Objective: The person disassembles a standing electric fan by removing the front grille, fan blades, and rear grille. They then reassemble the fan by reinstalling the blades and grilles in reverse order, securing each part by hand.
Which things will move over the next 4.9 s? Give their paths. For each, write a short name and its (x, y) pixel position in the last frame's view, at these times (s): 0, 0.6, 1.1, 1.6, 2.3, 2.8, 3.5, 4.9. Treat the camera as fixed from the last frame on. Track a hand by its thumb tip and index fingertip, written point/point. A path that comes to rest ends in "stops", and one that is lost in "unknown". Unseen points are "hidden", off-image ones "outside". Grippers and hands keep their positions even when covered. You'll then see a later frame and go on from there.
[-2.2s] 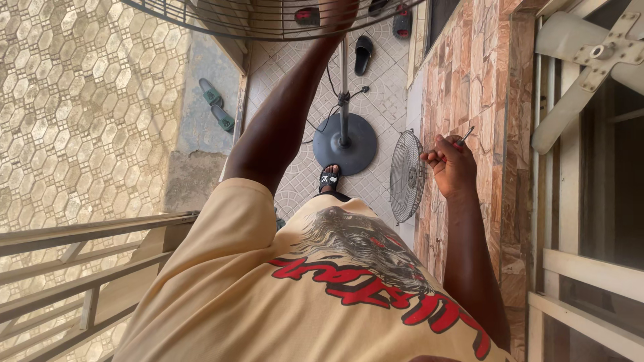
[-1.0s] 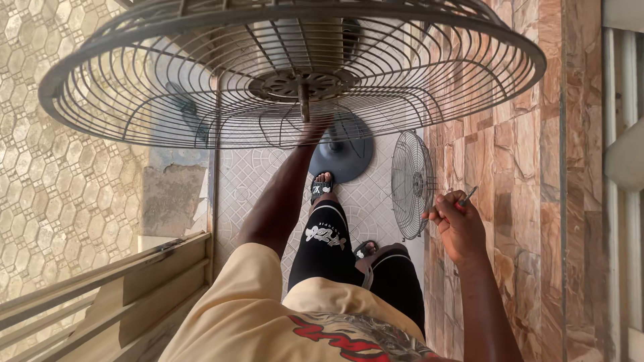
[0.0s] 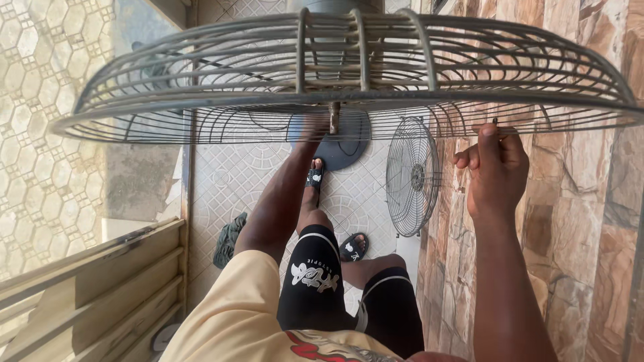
gray standing fan with rear wire grille: (334, 90) (331, 102) (336, 102) (331, 99) (321, 107) (326, 100) (339, 83) (320, 98)
red-handled screwdriver: (494, 131) (489, 272) (594, 175) (637, 278) hidden hidden outside outside
left hand: (339, 102)/(324, 86) (223, 243)/(222, 226) (111, 98)/(109, 70) (102, 60)/(102, 59) (9, 151)/(30, 76) outside/(79, 52) outside/(86, 41) (310, 344)/(315, 271)
right hand: (489, 126)/(480, 135) (486, 259)/(472, 260) (579, 176)/(548, 158) (622, 273)/(577, 251) unknown

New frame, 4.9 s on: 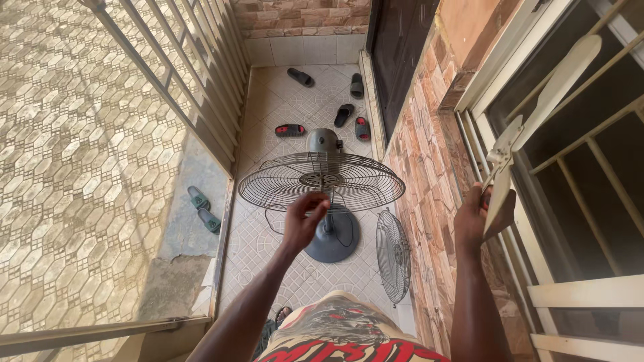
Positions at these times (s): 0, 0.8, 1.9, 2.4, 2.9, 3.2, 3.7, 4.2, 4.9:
gray standing fan with rear wire grille: (322, 179) (322, 179) (322, 179) (322, 179) (322, 179) (322, 179) (322, 179) (322, 179) (321, 162)
gray metal fan blade: (504, 156) (347, 243) (325, 213) (320, 201) (320, 198) (320, 194) (322, 189) stops
red-handled screwdriver: (486, 198) (355, 256) (363, 211) (354, 195) (353, 190) (347, 196) (350, 199) (349, 194) (331, 124)
left hand: (327, 203)/(327, 196) (330, 233)/(337, 235) (288, 228)/(294, 222) (283, 204)/(287, 199) (293, 202)/(294, 195) (318, 202)/(314, 187) (322, 196)/(320, 189) (321, 190)/(318, 183) (327, 191)/(323, 189)
right hand: (479, 185)/(481, 197) (339, 258)/(348, 262) (352, 214)/(357, 214) (331, 203)/(345, 199) (330, 198)/(344, 195) (331, 196)/(342, 190) (337, 189)/(343, 183) (338, 182)/(341, 176) (326, 131)/(319, 131)

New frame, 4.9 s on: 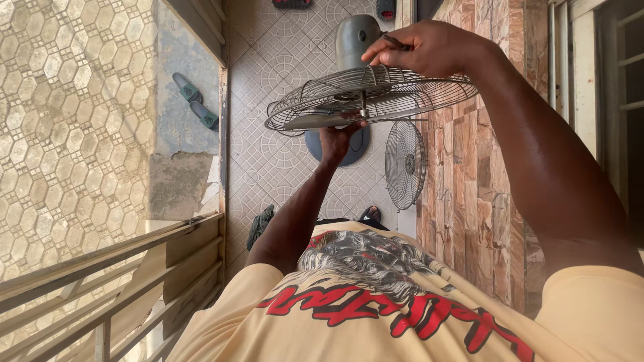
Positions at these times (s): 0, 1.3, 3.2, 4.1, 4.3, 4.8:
gray standing fan with rear wire grille: (362, 88) (364, 101) stops
gray metal fan blade: (357, 117) (368, 127) stops
red-handled screwdriver: (393, 42) (348, 40) hidden (384, 120) (380, 119) (386, 118)
left hand: (363, 122)/(357, 118) (375, 130)/(366, 118) (378, 130)/(367, 116) (373, 128)/(367, 120) (360, 125)/(362, 118) (372, 129)/(361, 117)
right hand: (385, 55)/(372, 51) (353, 52)/(340, 35) unknown

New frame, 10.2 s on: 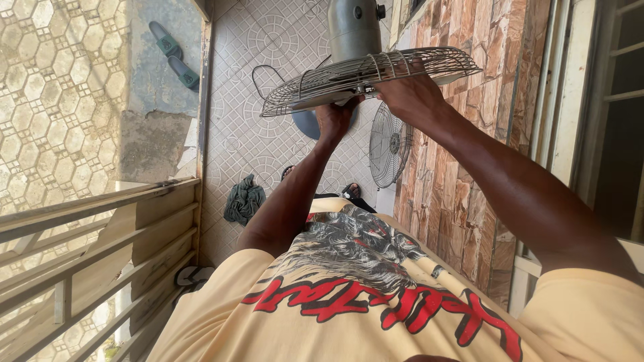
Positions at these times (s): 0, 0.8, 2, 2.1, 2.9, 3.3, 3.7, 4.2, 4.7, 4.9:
red-handled screwdriver: (375, 88) (374, 80) (382, 88) (380, 87) (378, 90) (379, 95) (375, 79) (373, 84) (400, 124) (482, 90)
right hand: (377, 88)/(374, 77) (388, 94)/(376, 79) (384, 86)/(389, 85) (382, 88)/(387, 85) (379, 94)/(387, 91) (382, 95)/(385, 86) (387, 76)/(386, 69) (380, 85)/(389, 76) (412, 129)/(400, 120) (441, 110)/(446, 91)

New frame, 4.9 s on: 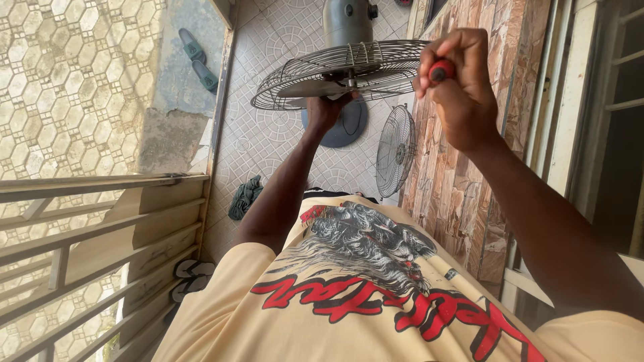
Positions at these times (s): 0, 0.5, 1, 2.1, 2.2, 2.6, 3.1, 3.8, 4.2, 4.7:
gray metal fan blade: (346, 86) (348, 91) (348, 92) (344, 86) (342, 87) (339, 92) (345, 89) (345, 89) (346, 82) (331, 84)
red-handled screwdriver: (440, 72) (390, 28) hidden hidden hidden (515, 138) (450, 152) (344, 164) (295, 130) (291, 122)
left hand: (356, 96)/(344, 85) (358, 103)/(349, 91) (351, 110)/(348, 95) (344, 99)/(341, 91) (336, 89)/(332, 85) (381, 113)/(353, 81) (349, 144)/(341, 133) (335, 150)/(344, 143) (291, 114)/(294, 105) (283, 105)/(284, 93)
right hand: (403, 92)/(404, 71) (389, 33)/(378, 30) (401, 35)/(380, 31) unknown

